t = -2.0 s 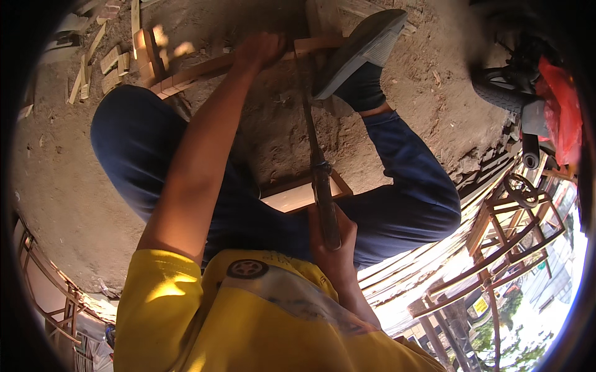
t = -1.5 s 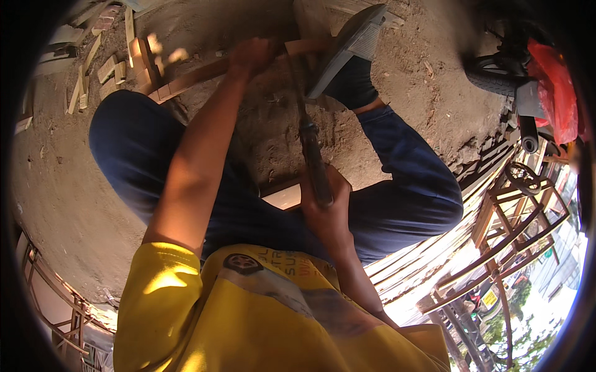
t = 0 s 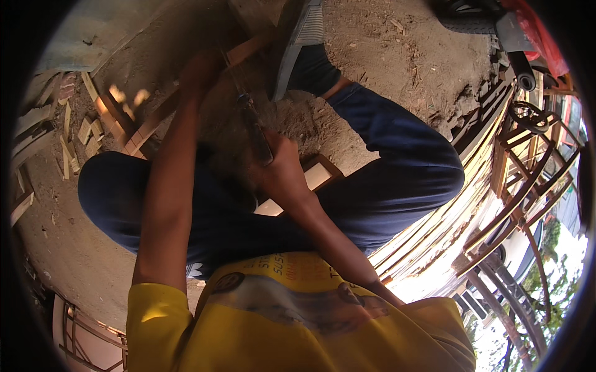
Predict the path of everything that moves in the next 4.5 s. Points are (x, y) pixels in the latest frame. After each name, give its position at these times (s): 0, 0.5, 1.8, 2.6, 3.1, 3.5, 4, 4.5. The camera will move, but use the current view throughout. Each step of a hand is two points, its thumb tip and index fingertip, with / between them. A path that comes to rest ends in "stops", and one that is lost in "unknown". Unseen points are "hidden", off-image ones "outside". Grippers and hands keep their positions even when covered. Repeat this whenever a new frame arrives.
hand saw with dark handle: (243, 98) (259, 136) (247, 95) (246, 97) (273, 156) (260, 129) (237, 109) (246, 105)
long curved wooden slat: (194, 79) (183, 79) (187, 82) (190, 84) (183, 88) (185, 89) (181, 93) (194, 81)
left hand: (213, 64)/(210, 63) (200, 63)/(194, 63) (210, 60)/(202, 64) (213, 60)/(205, 64) (204, 59)/(198, 63) (209, 67)/(204, 67) (202, 69)/(194, 71) (215, 50)/(210, 64)
right hand: (252, 155)/(258, 159) (267, 181)/(269, 162) (262, 156)/(261, 148) (265, 162)/(265, 158) (276, 195)/(279, 191) (272, 173)/(269, 163) (245, 147)/(252, 146) (261, 149)/(271, 156)

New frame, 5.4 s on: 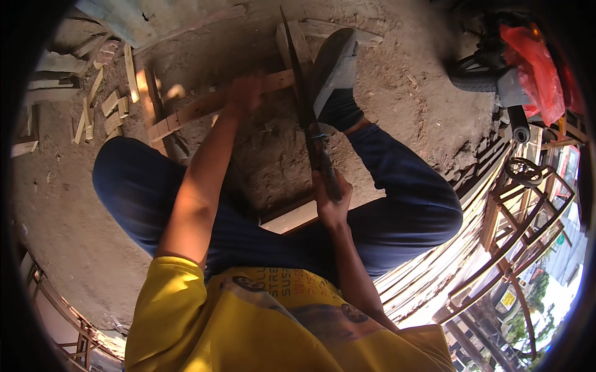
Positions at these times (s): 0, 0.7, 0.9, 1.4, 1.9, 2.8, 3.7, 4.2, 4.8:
hand saw with dark handle: (314, 131) (310, 141) (308, 132) (306, 122) (296, 109) (309, 143) (313, 146) (310, 132) (319, 153)
right hand: (315, 175)/(315, 180) (314, 180)/(315, 185) (312, 170)/(315, 180) (309, 164)/(310, 171) (297, 147)/(297, 155) (308, 171)/(310, 179) (319, 188)/(321, 196) (315, 177)/(316, 184) (325, 191)/(326, 197)

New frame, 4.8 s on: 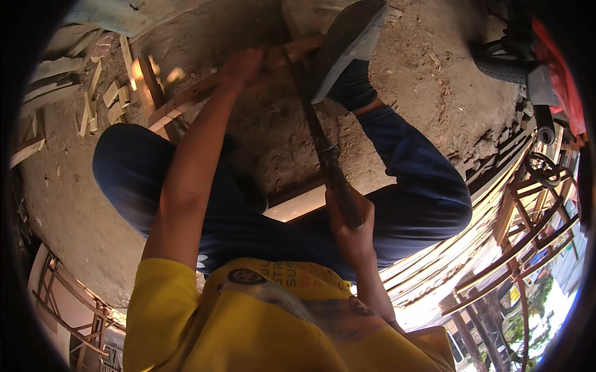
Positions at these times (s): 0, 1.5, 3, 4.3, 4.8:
hand saw with dark handle: (323, 147) (312, 126) (310, 140) (315, 132) (293, 73)
right hand: (327, 190)/(330, 196) (310, 164)/(312, 171) (309, 174)/(311, 178) (317, 177)/(320, 180) (294, 113)/(297, 126)

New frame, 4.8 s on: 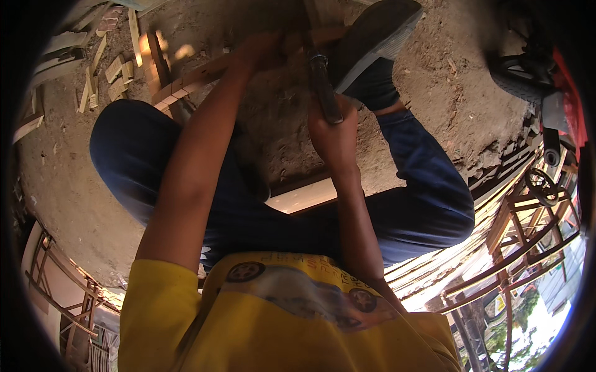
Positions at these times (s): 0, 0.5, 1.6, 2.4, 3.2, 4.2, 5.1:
hand saw with dark handle: (317, 63) (318, 82) (318, 62) (317, 64) (309, 71) (339, 141) (344, 165)
right hand: (313, 106)/(315, 119) (314, 121)/(314, 132) (316, 99)/(315, 109) (317, 108)/(317, 120) (308, 124)/(309, 130) (342, 187)/(342, 194) (344, 203)/(345, 208)

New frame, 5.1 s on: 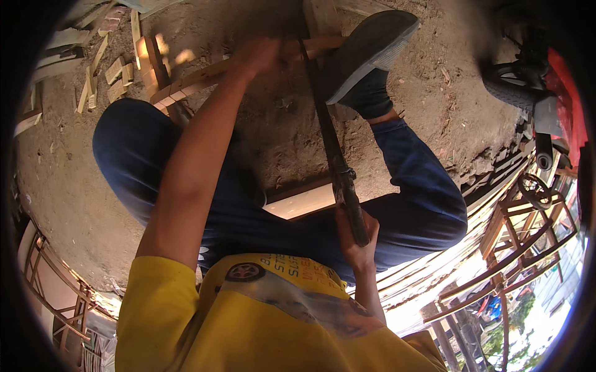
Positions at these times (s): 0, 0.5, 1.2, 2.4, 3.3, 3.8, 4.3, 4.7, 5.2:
hand saw with dark handle: (340, 169) (329, 164) (326, 49) (314, 110) (315, 107) (324, 143) (318, 84) (319, 94) (333, 163)
long curved wooden slat: (242, 62) (241, 58) (242, 58) (247, 66) stops
left hand: (282, 63)/(275, 47) (281, 59)/(282, 42) (278, 60)/(277, 45) (282, 43)/(269, 51) stops
right hand: (340, 206)/(342, 211) (328, 212)/(330, 219) (322, 85)/(318, 95) (311, 145)/(312, 153) (309, 144)/(313, 156) (318, 160)/(319, 164) (311, 136)/(310, 140) (317, 136)/(314, 137) (330, 204)/(328, 205)

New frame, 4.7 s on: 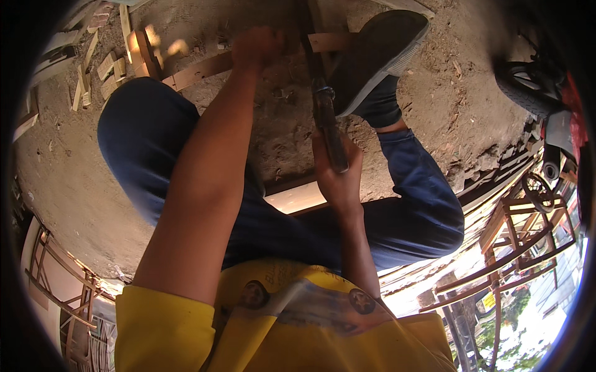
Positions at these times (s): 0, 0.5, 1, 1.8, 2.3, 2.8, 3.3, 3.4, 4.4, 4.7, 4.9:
hand saw with dark handle: (322, 93) (333, 169) (330, 150) (325, 102) (331, 167) (329, 132) (321, 106) (325, 154) (311, 91) (321, 94) (337, 163)
right hand: (317, 140)/(315, 139) (328, 212)/(326, 212) (327, 200)/(326, 197) (319, 163)/(321, 170) (324, 193)/(326, 202) (328, 185)/(327, 190) (317, 159)/(318, 172) (319, 182)/(320, 191) (305, 141)/(308, 151) (312, 154)/(315, 165) (328, 192)/(330, 199)

